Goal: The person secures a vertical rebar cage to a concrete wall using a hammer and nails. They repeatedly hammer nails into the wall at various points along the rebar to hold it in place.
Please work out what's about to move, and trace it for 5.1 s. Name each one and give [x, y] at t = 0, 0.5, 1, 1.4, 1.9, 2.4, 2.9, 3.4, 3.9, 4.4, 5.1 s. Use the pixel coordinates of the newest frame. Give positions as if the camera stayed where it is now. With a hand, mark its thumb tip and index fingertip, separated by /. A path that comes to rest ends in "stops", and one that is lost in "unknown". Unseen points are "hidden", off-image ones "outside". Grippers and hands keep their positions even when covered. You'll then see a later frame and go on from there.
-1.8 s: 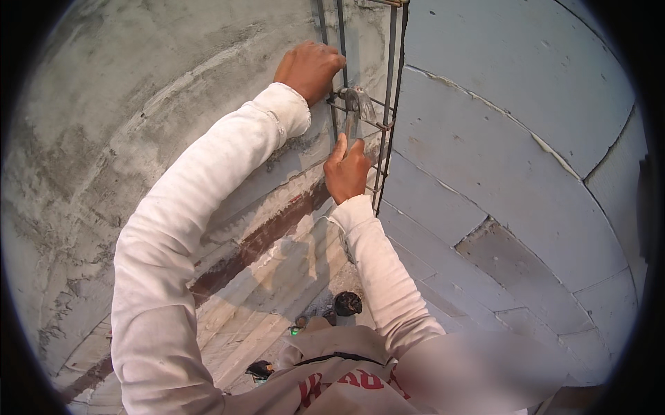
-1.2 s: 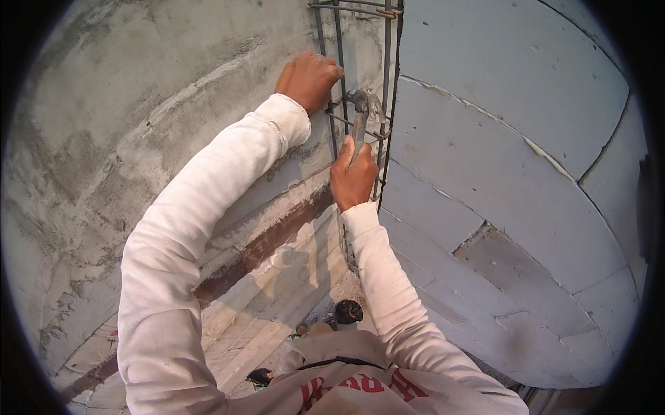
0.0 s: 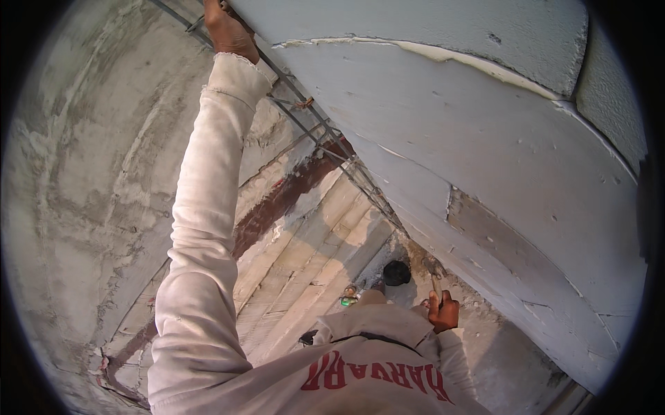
claw hammer with wooden handle: [435, 280] [379, 214] [309, 133] [308, 133] [321, 130] [348, 139] [343, 137] [329, 137] [314, 138] [283, 115] [281, 119]
left hand: [197, 2]/outside outside outside outside [192, 26]/[200, 13] [200, 111]/[215, 82] [352, 116]/[367, 101] [367, 114]/[378, 110] [240, 94]/[244, 91] [234, 35]/[221, 40] [229, 39]/[220, 44]
right hand: [432, 293]/[438, 301] [382, 236]/[391, 232] [320, 159]/[334, 157] [321, 157]/[336, 158] [332, 156]/[344, 152] [338, 166]/[353, 159] [332, 163]/[345, 159] [328, 159]/[342, 156] [323, 161]/[336, 152] [290, 134]/[303, 135] [288, 137]/[301, 135]

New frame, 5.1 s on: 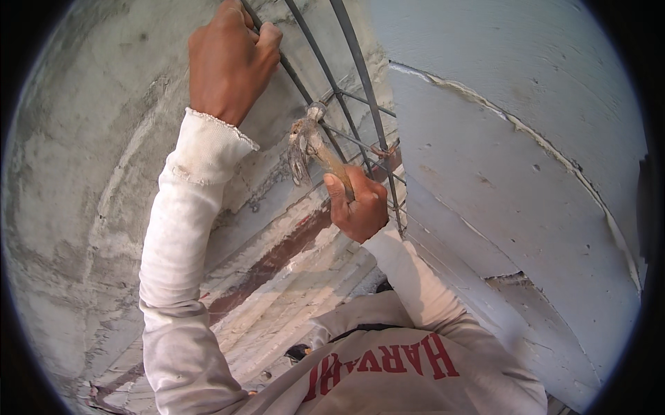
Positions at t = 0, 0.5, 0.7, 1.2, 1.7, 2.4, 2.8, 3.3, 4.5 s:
claw hammer with wooden handle: [319, 151] [316, 152] [324, 147] [321, 146] [323, 140] [331, 125] [304, 153] [324, 140] [306, 165]
right hand: [329, 179]/[342, 176] [328, 178]/[341, 174] [330, 177]/[344, 174] [326, 177]/[338, 176] [325, 174]/[339, 175] [328, 166]/[344, 169] [311, 192]/[328, 187] [328, 172]/[342, 181] [320, 189]/[336, 188]

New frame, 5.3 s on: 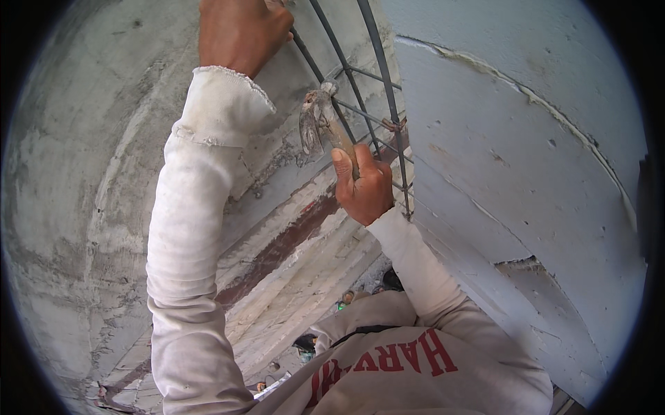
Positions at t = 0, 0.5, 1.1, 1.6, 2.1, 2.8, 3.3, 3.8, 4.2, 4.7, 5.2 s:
claw hammer with wooden handle: [329, 124] [324, 150] [355, 165] [358, 187] [356, 124] [353, 98] [350, 98] [349, 102] [360, 106] [364, 108] [359, 104]
left hand: outside/[261, 9] outside/[266, 8] outside/[265, 8] [266, 9]/[250, 19] [357, 145]/[364, 143] [343, 102]/[372, 91] [348, 98]/[373, 90] [349, 97]/[380, 92] [346, 103]/[374, 96] [360, 102]/[374, 97] [374, 105]/[391, 103]
right hand: [334, 157]/[349, 164] [331, 177]/[347, 179] [366, 195]/[379, 195] [367, 223]/[377, 214] [399, 160]/[415, 153] [378, 65]/[361, 50] [381, 82]/[375, 71] [388, 101]/[387, 100] [404, 125]/[393, 109] [413, 137]/[390, 110] [406, 124]/[388, 101]

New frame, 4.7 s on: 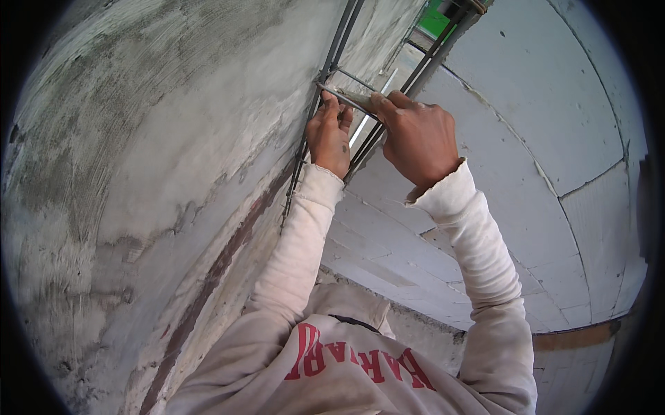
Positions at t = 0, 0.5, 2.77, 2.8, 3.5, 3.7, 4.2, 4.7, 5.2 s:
claw hammer with wooden handle: [355, 100] [358, 96] [358, 92] [357, 90] [353, 91] [362, 93] [359, 89] [358, 91] [379, 95]
left hand: [330, 95]/[339, 94] [339, 100]/[346, 102] [306, 89]/[332, 91] [303, 88]/[329, 89] [313, 86]/[341, 88] stops
right hand: [397, 129]/[385, 106] [400, 119]/[388, 99] [402, 90]/[388, 91] [398, 87]/[386, 89] [403, 86]/[385, 79] [415, 93]/[378, 89] [409, 90]/[393, 85] [415, 93]/[379, 87] [449, 112]/[419, 93]

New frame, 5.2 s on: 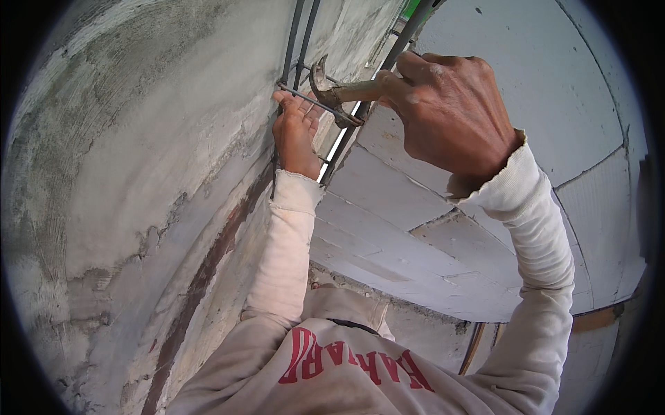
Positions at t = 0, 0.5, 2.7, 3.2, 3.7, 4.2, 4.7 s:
claw hammer with wooden handle: [349, 92] [362, 69] [321, 168] [333, 152] [346, 192] [340, 232] [317, 145]
left hand: [284, 92]/[306, 94] [289, 95]/[289, 98] unknown
right hand: [428, 106]/[394, 88] [450, 97]/[423, 71] [332, 195]/[343, 174] [343, 178]/[355, 161] [344, 220]/[350, 205] [344, 251]/[345, 248] [339, 172]/[352, 158]

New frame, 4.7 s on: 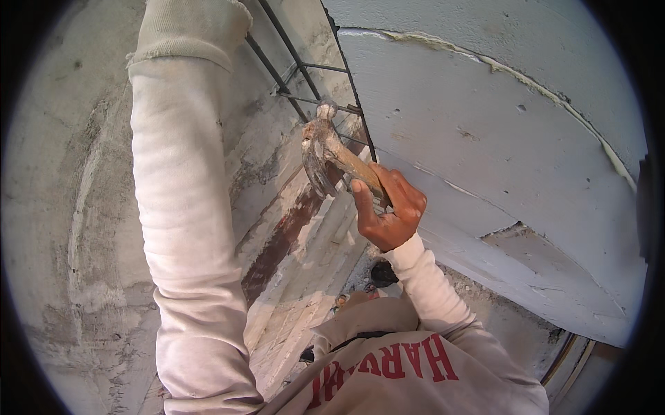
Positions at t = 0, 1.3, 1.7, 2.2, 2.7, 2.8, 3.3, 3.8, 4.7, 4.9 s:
claw hammer with wooden handle: [339, 156] [337, 142] [337, 142] [335, 141] [342, 136] [350, 132] [345, 111] [347, 108] [350, 113] [343, 113]
right hand: [368, 180]/[384, 162] [357, 176]/[371, 161] [357, 177]/[371, 162] [354, 176]/[371, 162] [355, 174]/[362, 165] [358, 171]/[360, 166] [346, 151]/[346, 149] [346, 146]/[348, 151] [340, 147]/[343, 156] [344, 154]/[346, 158]

